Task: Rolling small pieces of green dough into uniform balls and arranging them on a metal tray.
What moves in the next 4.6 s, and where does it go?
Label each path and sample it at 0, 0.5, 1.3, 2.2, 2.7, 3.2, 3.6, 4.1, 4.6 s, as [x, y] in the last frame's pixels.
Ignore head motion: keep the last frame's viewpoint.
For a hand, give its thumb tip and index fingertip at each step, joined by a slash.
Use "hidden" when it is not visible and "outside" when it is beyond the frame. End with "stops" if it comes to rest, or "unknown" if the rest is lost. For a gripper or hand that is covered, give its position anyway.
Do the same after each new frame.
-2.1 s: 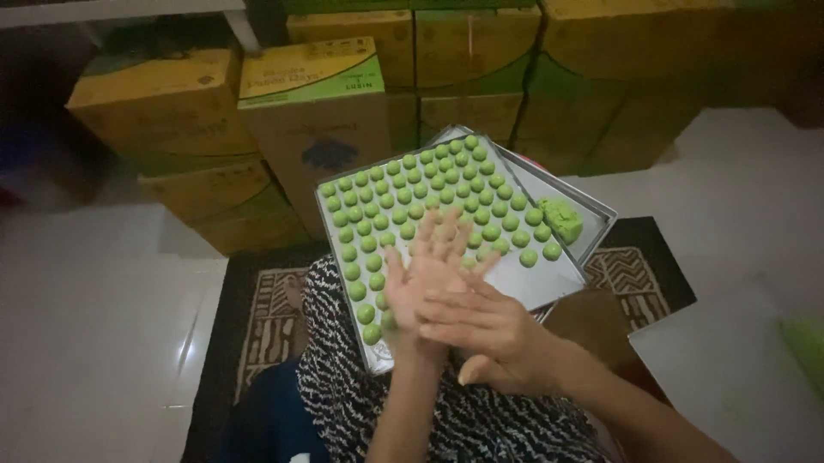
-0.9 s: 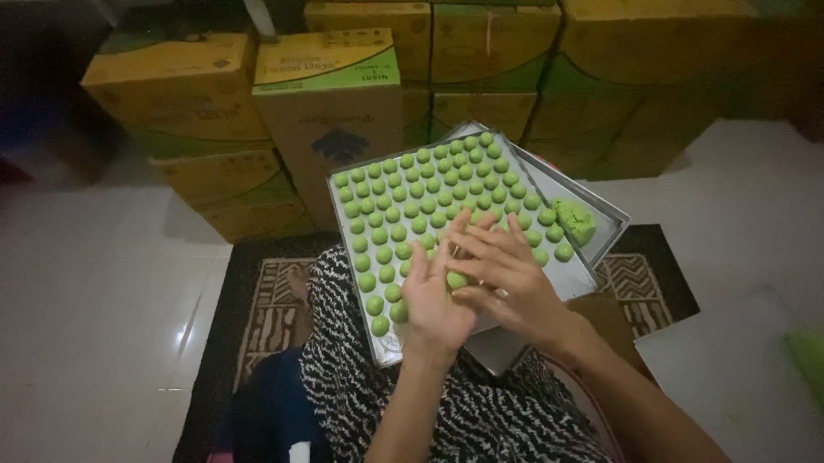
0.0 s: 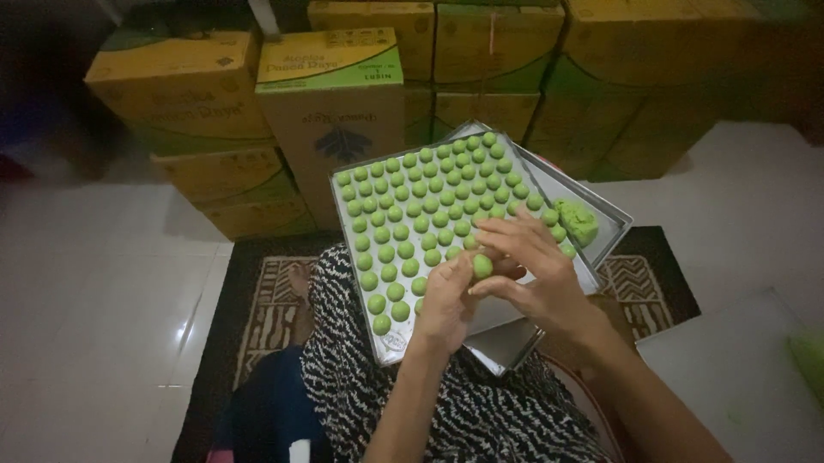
green dough ball: [482, 266] [478, 268] [385, 340] [390, 347] stops
left hand: [469, 247]/[498, 250] [391, 243]/[401, 220] [294, 267]/[307, 237] [331, 264]/[330, 239] [355, 260]/[359, 236] [381, 257]/[386, 237] [430, 239]/[439, 220] [485, 220]/[494, 202] [491, 231]/[498, 215]
right hand: [466, 288]/[474, 240] [468, 280]/[467, 251] [381, 351]/[375, 336] [434, 308]/[419, 309] [459, 315]/[456, 332] [525, 279]/[510, 281] [592, 239]/[599, 212] [590, 233]/[586, 219] [603, 233]/[598, 222]

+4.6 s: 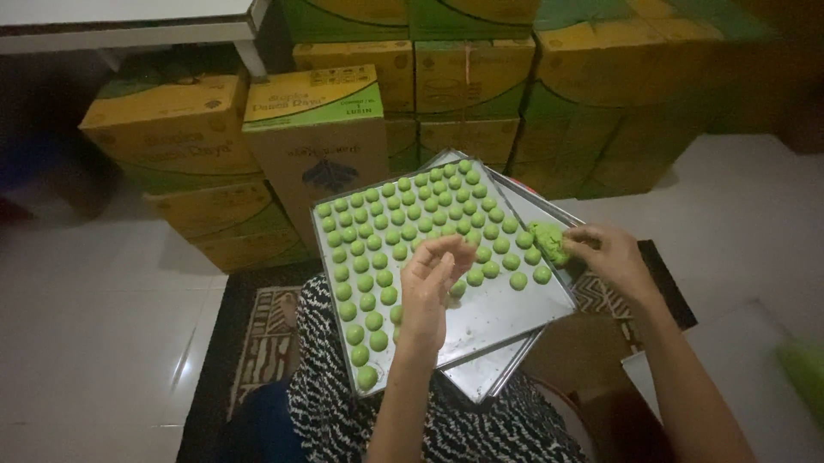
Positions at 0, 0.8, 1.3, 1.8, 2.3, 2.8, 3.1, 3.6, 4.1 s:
green dough ball: [564, 244] [580, 238] [535, 239] [514, 248] [493, 257] [471, 267] [464, 266] hidden hidden
left hand: [451, 254]/[459, 238] [466, 260]/[473, 245] [495, 267]/[505, 245] [459, 256]/[471, 240] [458, 257]/[488, 259] [461, 258]/[489, 255] [449, 256]/[472, 236] [420, 253]/[466, 226] [391, 255]/[448, 220]
right hand: [571, 249]/[566, 239] [587, 242]/[587, 231] [536, 246]/[542, 232] [470, 262]/[464, 255] [470, 269]/[466, 258] [473, 272]/[468, 260] [460, 294]/[456, 242] [469, 325]/[436, 282] [443, 363]/[409, 324]

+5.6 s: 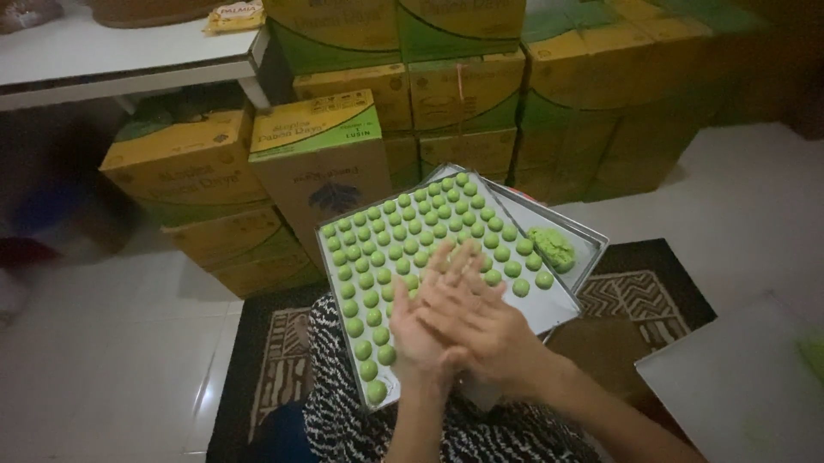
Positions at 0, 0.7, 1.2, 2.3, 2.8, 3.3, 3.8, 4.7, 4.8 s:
green dough ball: hidden hidden [459, 300] [474, 296] [441, 333] hidden hidden [425, 310] [421, 313]
left hand: [394, 275]/[448, 236] [387, 276]/[435, 243] [407, 277]/[455, 246] [426, 275]/[470, 251] [379, 280]/[423, 244] [387, 282]/[433, 242] [370, 278]/[414, 245] [404, 310]/[423, 292] [397, 311]/[423, 295]
right hand: [448, 354]/[421, 315] [458, 341]/[440, 318] [455, 318]/[447, 285] [460, 317]/[458, 278] [474, 358]/[435, 334] [451, 407]/[413, 359] [449, 392]/[417, 349] [400, 338]/[388, 301] [396, 334]/[384, 306]

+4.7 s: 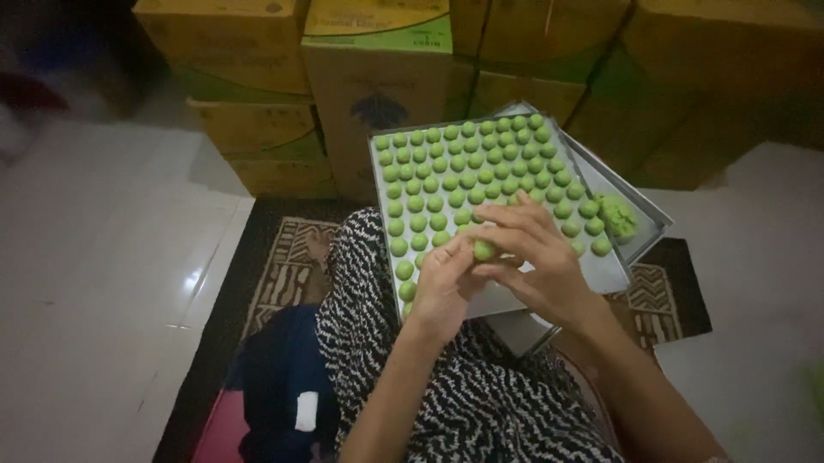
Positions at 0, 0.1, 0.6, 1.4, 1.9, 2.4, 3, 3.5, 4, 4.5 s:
green dough ball: [484, 250] [480, 252] [450, 288] [435, 303] stops
left hand: [469, 243]/[488, 231] [464, 242]/[490, 234] [398, 236]/[403, 230] [392, 235]/[402, 226] [420, 237]/[432, 226] [421, 238]/[432, 226] [424, 241]/[436, 229] [447, 247]/[460, 237] [511, 253]/[523, 246] [606, 233]/[617, 225]
right hand: [470, 270]/[472, 227] [466, 265]/[465, 232] [441, 303]/[436, 281] [436, 309]/[436, 297] [481, 285]/[476, 273] [476, 289]/[473, 270] [470, 290]/[481, 267] [584, 230]/[590, 213] [624, 218]/[624, 198] [625, 207]/[623, 193]

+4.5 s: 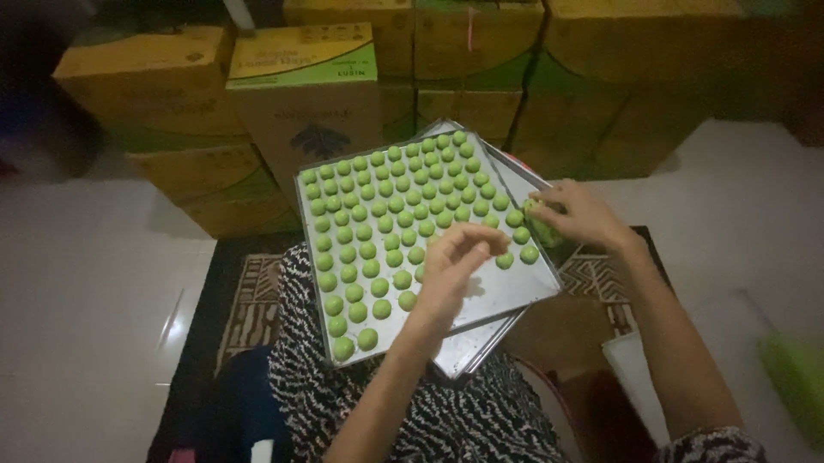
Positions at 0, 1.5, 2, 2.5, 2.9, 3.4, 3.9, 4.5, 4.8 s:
green dough ball: hidden [552, 200] [547, 192] [483, 250] [469, 252] [486, 257] [468, 250] [471, 256] [471, 256]
left hand: [488, 249]/[500, 240] [495, 275]/[509, 267] [488, 271]/[502, 261] [472, 244]/[481, 226] [462, 244]/[469, 246] [460, 245]/[473, 245] [465, 252]/[470, 226] [477, 254]/[482, 242] [467, 250]/[472, 236]
right hand: [534, 213]/[533, 199] [549, 209]/[550, 201] [548, 196]/[549, 182] [474, 262]/[468, 241] [469, 257]/[461, 243] [462, 269]/[455, 241] [463, 262]/[461, 234] [482, 251]/[480, 248] [545, 212]/[543, 208]

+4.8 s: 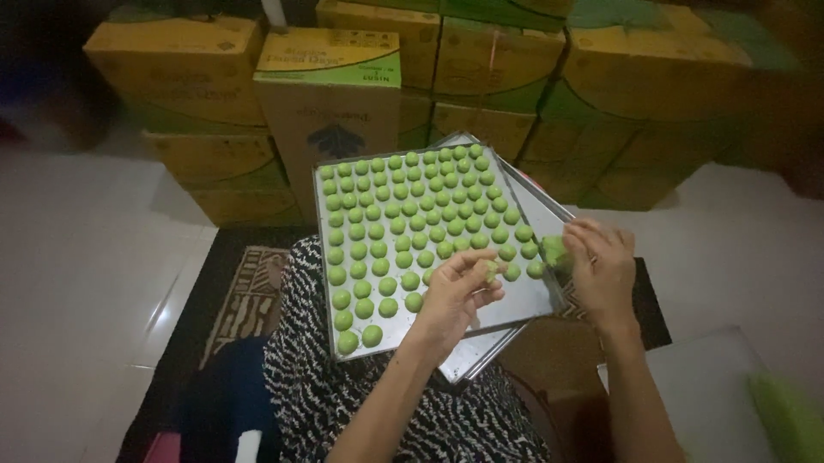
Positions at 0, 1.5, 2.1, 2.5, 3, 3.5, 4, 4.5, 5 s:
green dough ball: [491, 269] hidden hidden hidden hidden hidden hidden hidden [425, 289]
left hand: [488, 263]/[493, 250] [428, 255]/[474, 236] [415, 240]/[457, 216] [417, 243]/[459, 219] [414, 243]/[468, 222] [404, 239]/[450, 215] [401, 239]/[448, 215] [401, 238]/[464, 218] [375, 239]/[431, 209]
right hand: [565, 234]/[563, 229] [453, 315]/[435, 268] [434, 349]/[411, 297] [437, 355]/[408, 301] [451, 323]/[429, 272] [451, 337]/[423, 292] [434, 366]/[406, 321] [439, 329]/[419, 283] [454, 324]/[427, 289]

